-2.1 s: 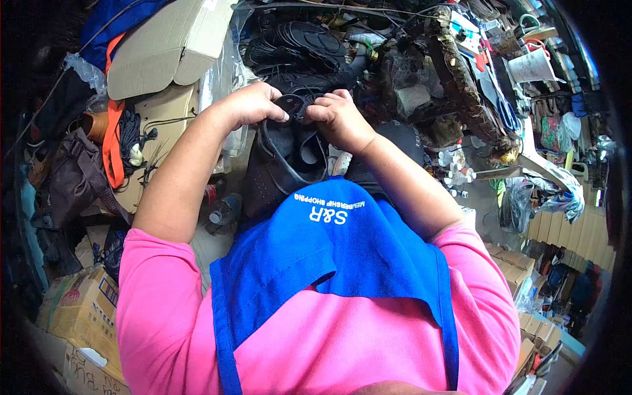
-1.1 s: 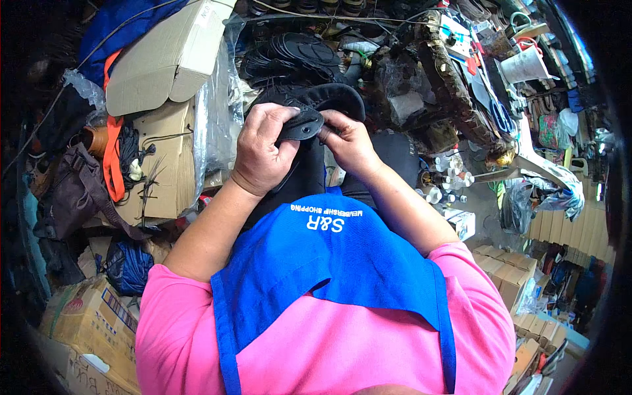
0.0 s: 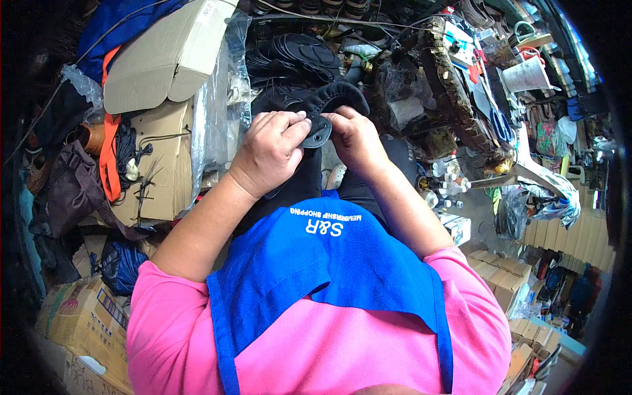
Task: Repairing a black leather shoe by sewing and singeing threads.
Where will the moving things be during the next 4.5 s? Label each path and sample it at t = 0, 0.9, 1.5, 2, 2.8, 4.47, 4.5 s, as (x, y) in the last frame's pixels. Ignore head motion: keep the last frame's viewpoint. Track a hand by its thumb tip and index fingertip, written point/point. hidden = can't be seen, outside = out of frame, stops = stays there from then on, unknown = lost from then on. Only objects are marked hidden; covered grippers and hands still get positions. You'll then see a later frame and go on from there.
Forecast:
black leather shoe upper: (314, 123) (295, 150) (308, 136) (311, 133) (307, 134) (273, 153) (273, 152)
left hand: (291, 143)/(308, 124) (286, 140)/(288, 130) (286, 152)/(299, 131) (294, 154)/(305, 134) (285, 151)/(298, 134) (266, 122)/(274, 118) (266, 121)/(274, 118)
right hand: (331, 130)/(319, 120) (320, 139)/(316, 136) (317, 138)/(310, 129) (314, 137)/(309, 127) (327, 139)/(314, 126) (305, 130)/(299, 129) (305, 130)/(299, 129)

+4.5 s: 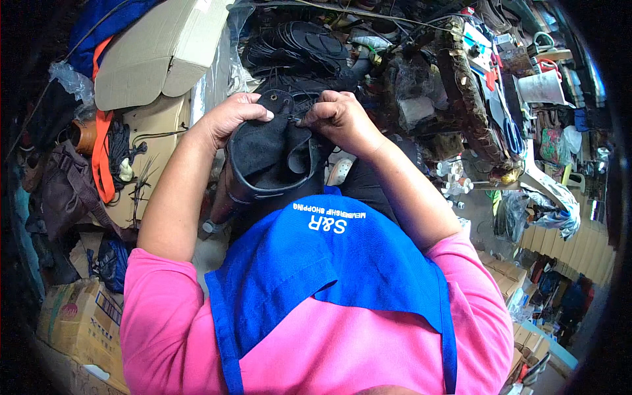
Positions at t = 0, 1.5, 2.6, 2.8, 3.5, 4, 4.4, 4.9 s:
black leather shoe upper: (276, 148) (289, 147) (322, 135) (320, 135) (321, 131) (294, 149) (278, 157) (270, 150)
left hand: (270, 116)/(279, 112) (275, 123)/(267, 117) (293, 162)/(313, 137) (295, 164)/(309, 137) (298, 162)/(314, 137) (291, 126)/(295, 118) (285, 118)/(288, 105) (276, 120)/(289, 111)
right hand: (312, 126)/(306, 125) (315, 133)/(312, 126) (327, 146)/(319, 132) (327, 146)/(320, 131) (333, 145)/(327, 130) (327, 122)/(319, 115) (318, 123)/(306, 110) (319, 129)/(304, 127)

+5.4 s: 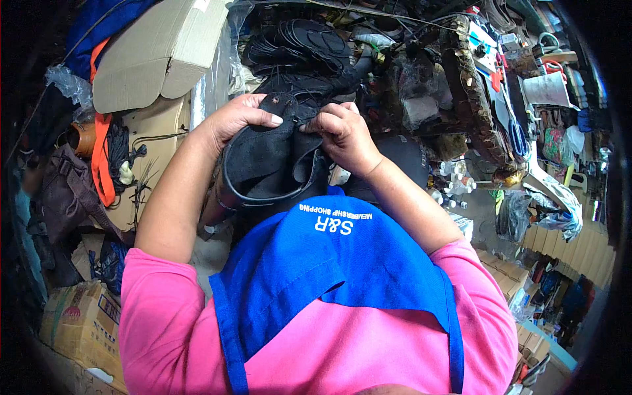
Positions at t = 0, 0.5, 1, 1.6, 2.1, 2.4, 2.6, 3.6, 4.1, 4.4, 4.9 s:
black leather shoe upper: (272, 153) (277, 159) (287, 162) (283, 156) (284, 158) (295, 158) (291, 156) (299, 154) (305, 123) (297, 122) (286, 121)
black sewing thread: hidden hidden hidden hidden hidden hidden hidden hidden (353, 124) (321, 133) (308, 139)
left hand: (277, 122)/(291, 110) (281, 127)/(285, 118) (285, 130)/(285, 121) (283, 120)/(290, 115) (286, 122)/(289, 115) (292, 132)/(292, 125) (289, 125)/(292, 119) (289, 127)/(290, 120) (296, 105)/(316, 108) (290, 134)/(310, 119) (302, 130)/(306, 99)
right hand: (321, 133)/(308, 131) (317, 138)/(306, 127) (313, 132)/(305, 121) (324, 132)/(312, 128) (324, 134)/(310, 127) (311, 130)/(307, 117) (311, 134)/(315, 125) (313, 121)/(313, 119) (366, 134)/(366, 123) (327, 143)/(329, 132) (322, 153)/(318, 149)

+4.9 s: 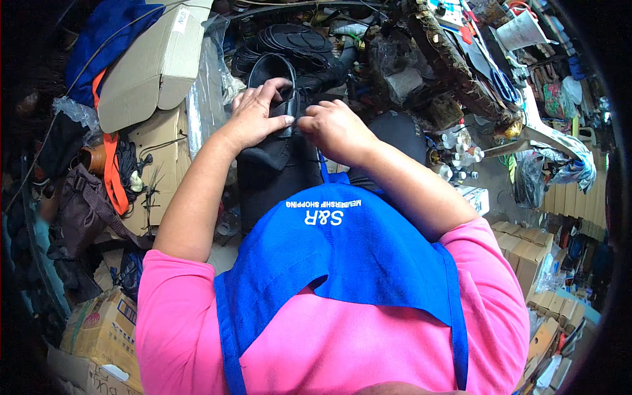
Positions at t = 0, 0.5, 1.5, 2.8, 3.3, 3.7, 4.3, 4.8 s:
black leather shoe upper: (273, 114) (276, 113) (260, 122) (252, 125) (272, 128) (262, 156) (253, 171) (253, 160)
black sewing thread: (296, 125) (297, 121) (309, 112) (349, 112) hidden hidden hidden hidden
left hand: (289, 119)/(288, 91) (294, 116)/(284, 102) (276, 134)/(277, 129) (256, 137)/(261, 132) (288, 136)/(288, 126) (271, 143)/(263, 113) (266, 153)/(258, 121) (267, 148)/(262, 123)
right hand: (311, 136)/(307, 134) (311, 136)/(308, 131) (338, 74)/(326, 89) (426, 103)/(421, 102) (315, 96)/(317, 93) (194, 131)/(189, 125) (147, 116)/(148, 108) (149, 111)/(139, 117)

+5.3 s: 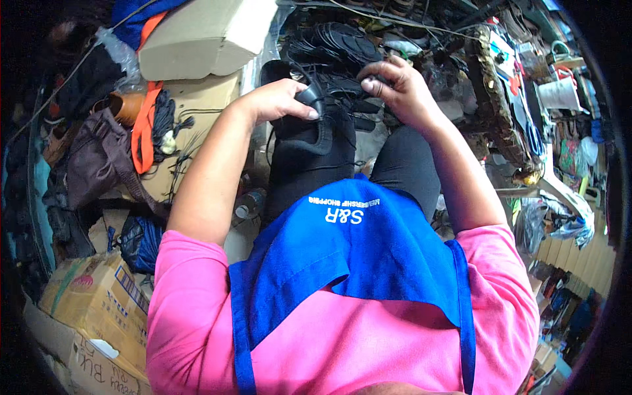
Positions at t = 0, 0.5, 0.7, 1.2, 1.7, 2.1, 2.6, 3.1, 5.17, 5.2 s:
black leather shoe upper: (299, 114) (303, 118) (304, 118) (302, 118) (294, 107) (307, 120) (311, 119) (311, 120) (299, 107) (300, 105)
awl with dark handle: (375, 81) (337, 119) (331, 120) (335, 119) (340, 118) (344, 117) hidden hidden hidden hidden
left hand: (312, 120)/(315, 113) (315, 119)/(318, 113) (316, 118)/(317, 112) (315, 120)/(316, 114) (313, 122)/(303, 112) (318, 118)/(321, 113) (324, 117)/(327, 113) (323, 120)/(327, 113) (322, 126)/(319, 120) (326, 126)/(321, 121)
right hand: (365, 84)/(366, 74) (346, 120)/(345, 121) (338, 123)/(341, 121) (333, 126)/(340, 124) (335, 126)/(332, 122) (351, 121)/(348, 119) (342, 122)/(346, 119) (338, 124)/(343, 121) (346, 131)/(341, 122) (348, 130)/(344, 122)

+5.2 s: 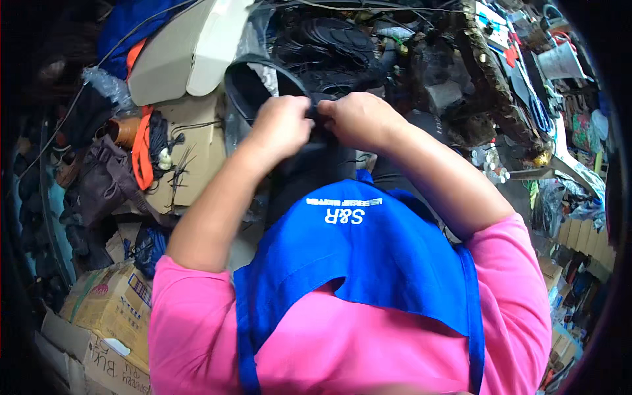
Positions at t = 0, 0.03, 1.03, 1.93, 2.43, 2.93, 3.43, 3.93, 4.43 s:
awl with dark handle: hidden hidden (347, 76) (186, 110) stops
black sewing thread: hidden hidden hidden (321, 74) (322, 94) (311, 113) (333, 149) (328, 89) (333, 124)
left hand: (307, 122)/(305, 117) (311, 122)/(306, 118) (311, 113)/(308, 95) (316, 105)/(308, 98) (300, 92)/(292, 87) (303, 79)/(298, 89) (289, 120)/(292, 110) (306, 98)/(302, 94) (303, 102)/(302, 98)
right hand: (332, 125)/(327, 116) (333, 123)/(330, 116) (362, 73)/(343, 66) (315, 45)/(317, 42) (329, 96)/(333, 87) (308, 113)/(312, 120) (358, 166)/(356, 157) (342, 64)/(330, 70) (354, 123)/(352, 123)

